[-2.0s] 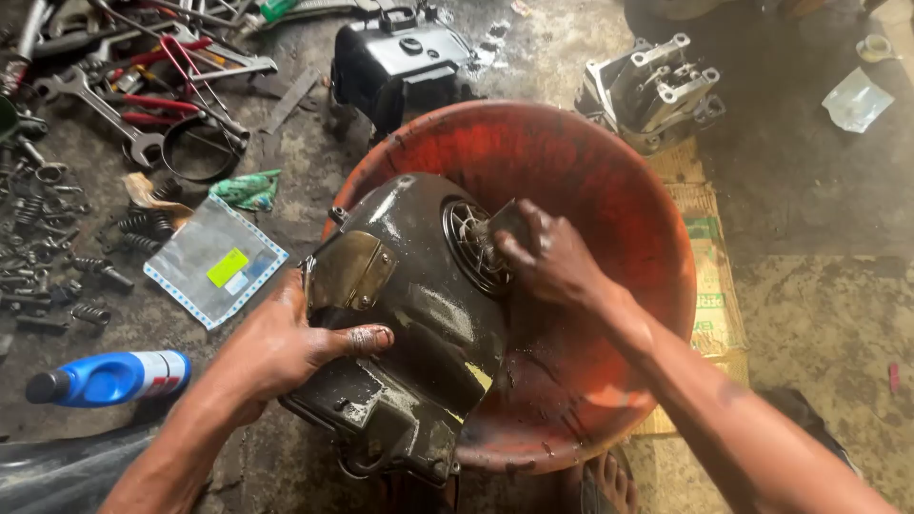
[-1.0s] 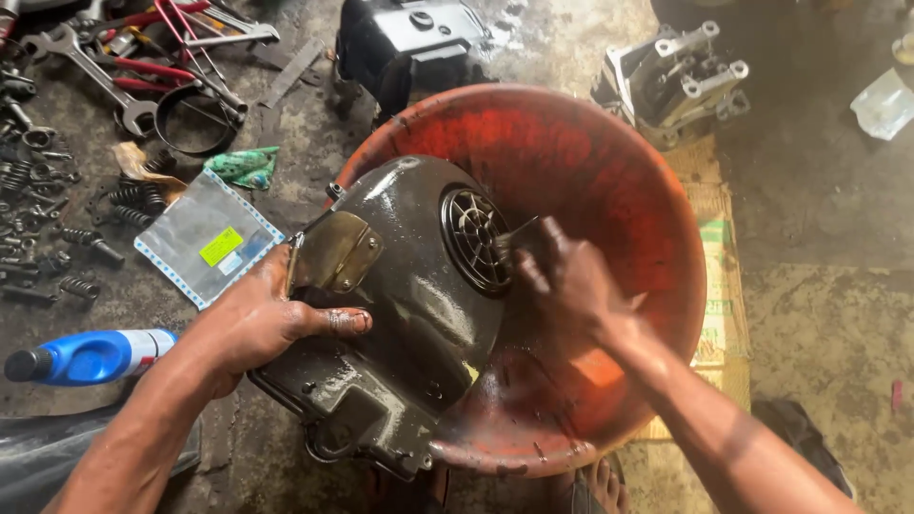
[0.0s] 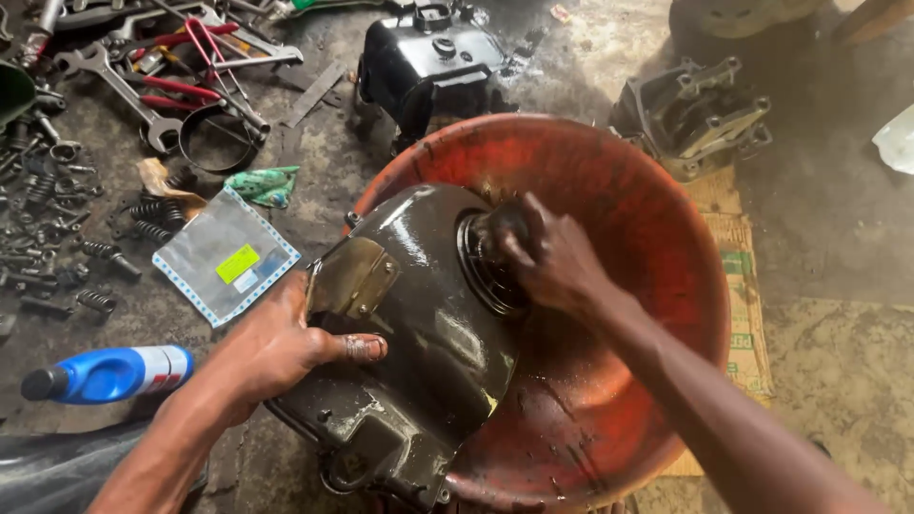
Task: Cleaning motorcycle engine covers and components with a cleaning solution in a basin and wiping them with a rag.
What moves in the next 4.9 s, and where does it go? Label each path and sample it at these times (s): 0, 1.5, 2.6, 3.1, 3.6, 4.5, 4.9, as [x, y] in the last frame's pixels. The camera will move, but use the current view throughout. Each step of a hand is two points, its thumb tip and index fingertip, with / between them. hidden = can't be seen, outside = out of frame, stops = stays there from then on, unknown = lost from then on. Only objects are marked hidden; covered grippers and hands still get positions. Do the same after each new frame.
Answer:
small cleaning brush: [506, 228] [507, 218] [523, 223] [534, 250] [531, 252] [532, 275] [529, 282]
left hand: [384, 349]/[341, 283] [393, 347]/[341, 295] [389, 339]/[356, 274] [396, 331]/[370, 275] [397, 340]/[347, 284] [396, 335]/[352, 292] [394, 342]/[377, 284]
right hand: [502, 237]/[508, 216] [507, 231]/[520, 207] [536, 234]/[535, 214] [543, 274]/[543, 245] [539, 272]/[546, 251] [531, 295]/[522, 268] [545, 311]/[536, 275]

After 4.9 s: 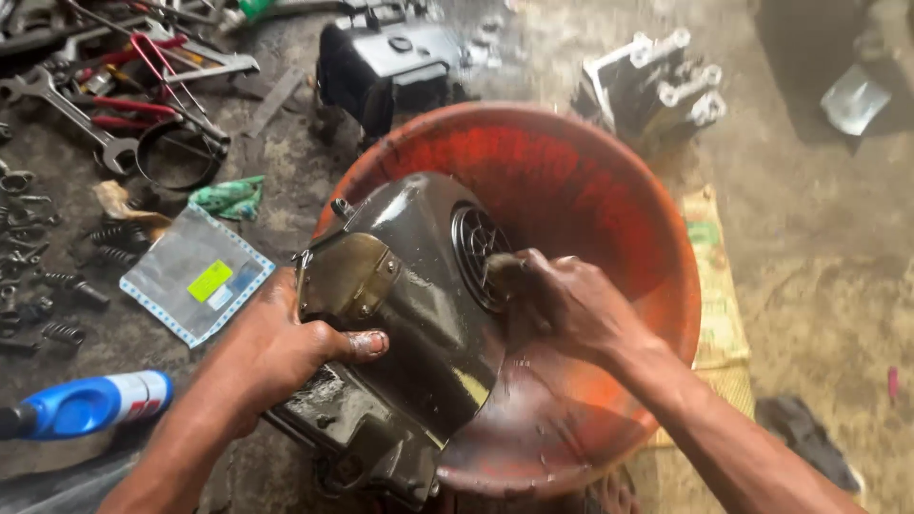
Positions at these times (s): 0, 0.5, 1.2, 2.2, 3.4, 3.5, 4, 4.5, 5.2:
black engine fan cover: [391, 331] [385, 336] [390, 339] [394, 334] [396, 333] [394, 331] [388, 334] [394, 335] [437, 334]
small cleaning brush: [508, 271] [548, 248] [507, 250] [483, 243] [560, 244] [551, 270] [500, 215] [485, 221] [565, 220]
left hand: [379, 341]/[357, 286] [367, 339]/[337, 281] [372, 341]/[335, 295] [379, 343]/[336, 296] [373, 341]/[330, 298] [370, 338]/[324, 304] [367, 342]/[328, 303] [374, 344]/[333, 290] [405, 319]/[346, 282]
right hand: [526, 299]/[515, 264] [544, 264]/[531, 240] [515, 273]/[492, 247] [487, 259]/[474, 243] [563, 249]/[569, 239] [558, 279]/[567, 263] [503, 217]/[494, 213] [500, 225]/[472, 209] [567, 229]/[549, 210]

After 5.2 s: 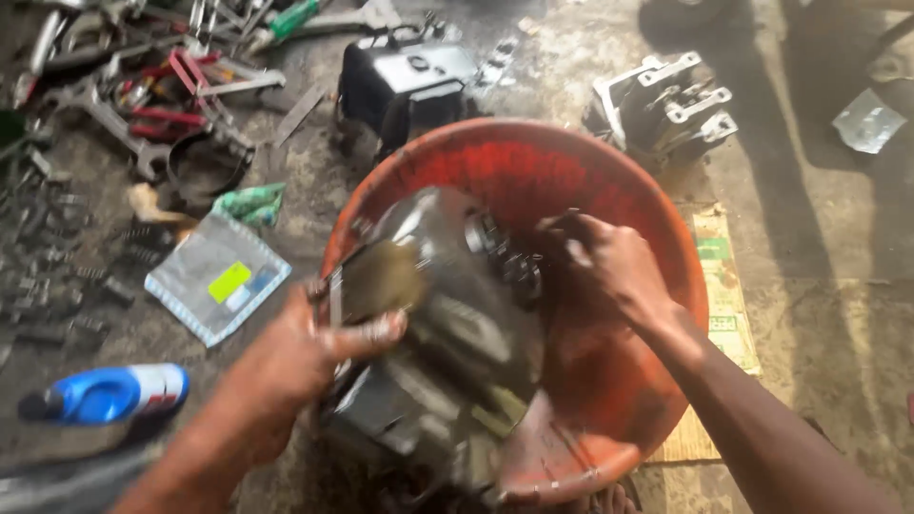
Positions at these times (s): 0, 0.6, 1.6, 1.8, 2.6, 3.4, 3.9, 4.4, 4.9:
black engine fan cover: [436, 340] [533, 299] [448, 206] [462, 203] [500, 188] [478, 202] [449, 196] [444, 195] [487, 202]
small cleaning brush: [563, 231] hidden hidden [519, 293] [490, 348] [502, 314] [548, 286] [488, 322] [495, 312]
left hand: [404, 323]/[349, 289] [510, 455]/[538, 428] [393, 152]/[385, 165] [431, 185]/[407, 156] [462, 201]/[443, 169] [444, 198]/[418, 169] [388, 199]/[372, 193] [380, 185]/[367, 186] [412, 216]/[384, 197]
right hand: [564, 240]/[547, 222] [571, 278]/[566, 274] [522, 339]/[539, 335] [530, 307]/[544, 296] [484, 359]/[492, 333] [503, 326]/[497, 308] [553, 304]/[568, 284] [486, 326]/[509, 328] [503, 328]/[496, 314]

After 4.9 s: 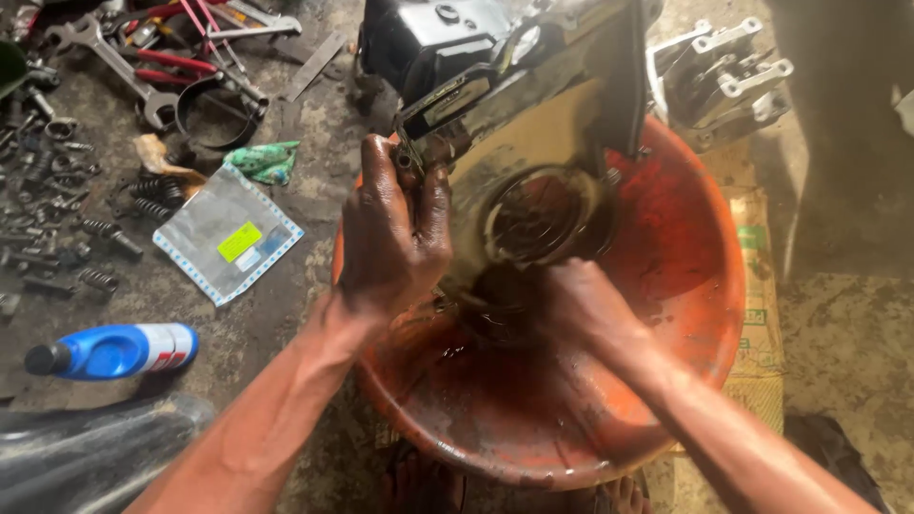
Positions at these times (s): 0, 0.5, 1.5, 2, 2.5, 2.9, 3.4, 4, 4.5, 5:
black engine fan cover: [526, 164] [504, 162] [478, 166] [514, 163] [495, 166] [454, 189] [453, 164] [495, 212] [495, 220] [479, 219]
small cleaning brush: [517, 286] [502, 289] [525, 292] [513, 295] [530, 299] [580, 287] [592, 305] [486, 287] [463, 307] [512, 283]
left hand: [440, 175]/[411, 152] [426, 168]/[393, 147] [392, 188]/[368, 175] [413, 188]/[387, 180] [394, 188]/[364, 173] [356, 207]/[314, 128] [365, 116]/[358, 107] [397, 265]/[398, 252] [403, 295]/[405, 282] [394, 284]/[391, 297]
right hand: [525, 303]/[518, 288] [501, 310]/[492, 303] [541, 296]/[558, 310] [515, 307]/[498, 294] [531, 307]/[523, 297] [590, 305]/[607, 315] [595, 312]/[618, 303] [493, 302]/[516, 313] [465, 317]/[462, 306] [507, 285]/[522, 292]

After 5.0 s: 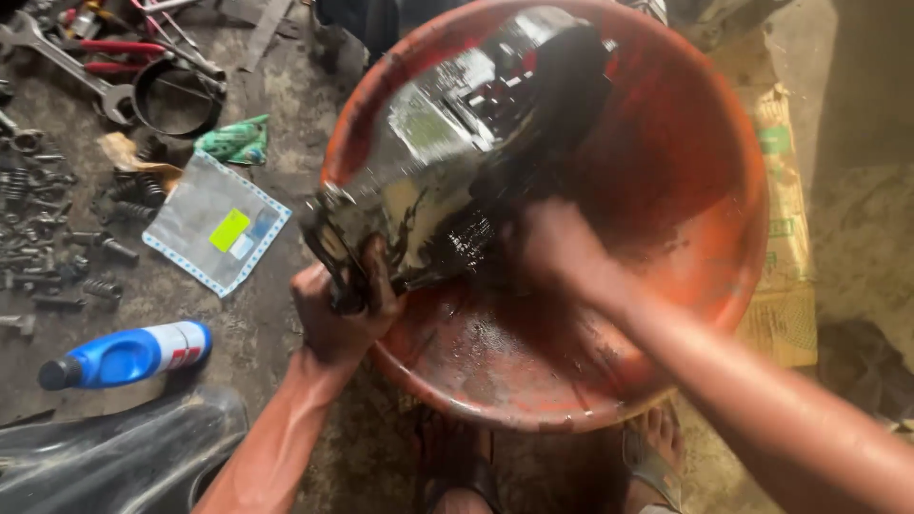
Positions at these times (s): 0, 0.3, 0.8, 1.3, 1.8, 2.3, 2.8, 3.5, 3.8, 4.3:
black engine fan cover: [457, 164] [457, 162] [453, 163] [455, 156] [457, 161] [437, 158] [441, 156] [428, 160] [427, 162] [424, 169]
small cleaning brush: [510, 228] [454, 259] [439, 258] [420, 266] [471, 254] [440, 229] [440, 238] [462, 206] [455, 210] [504, 178]
left hand: [379, 247]/[379, 260] [385, 254]/[381, 256] [377, 244]/[379, 253] [376, 249]/[377, 253] [378, 246]/[381, 246] [371, 240]/[378, 248] [371, 239]/[374, 249] [367, 229]/[370, 247] [366, 224]/[369, 249] [360, 221]/[367, 237]
right hand: [505, 232]/[522, 236] [470, 276]/[473, 278] [473, 290]/[481, 284] [430, 267]/[461, 291] [464, 248]/[474, 248] [442, 224]/[452, 227] [436, 247]/[446, 243] [447, 218]/[464, 211] [446, 223]/[453, 213] [504, 195]/[519, 183]

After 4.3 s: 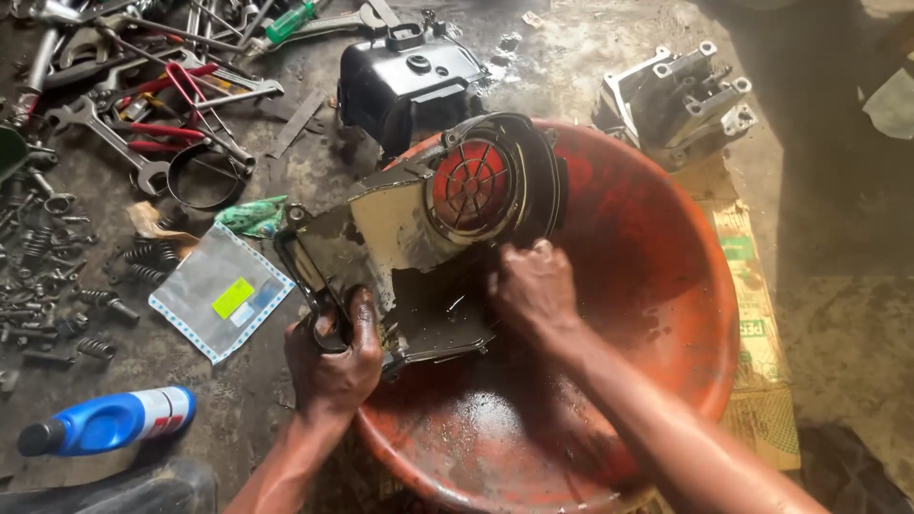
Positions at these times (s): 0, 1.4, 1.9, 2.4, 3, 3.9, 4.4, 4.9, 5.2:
black engine fan cover: [426, 250] [428, 258] [417, 265] [427, 267] [428, 270] [391, 239] [416, 306] [420, 316] [427, 329]
small cleaning brush: [496, 260] [508, 237] [485, 256] [462, 267] [557, 242] [483, 286] [442, 268] [448, 282] [463, 283]
left hand: [364, 293]/[368, 307] [362, 308]/[357, 302] [356, 307]/[362, 312] [367, 308]/[372, 319] [353, 277]/[328, 296] [319, 195]/[255, 181] [349, 240]/[331, 249] [353, 240]/[329, 246] [364, 250]/[343, 245]
right hand: [494, 275]/[508, 265] [515, 238]/[515, 221] [496, 271]/[491, 242] [470, 278]/[473, 271] [559, 267]/[571, 265] [496, 309]/[481, 303] [450, 314]/[460, 302] [450, 307]/[463, 306] [487, 328]/[470, 303]

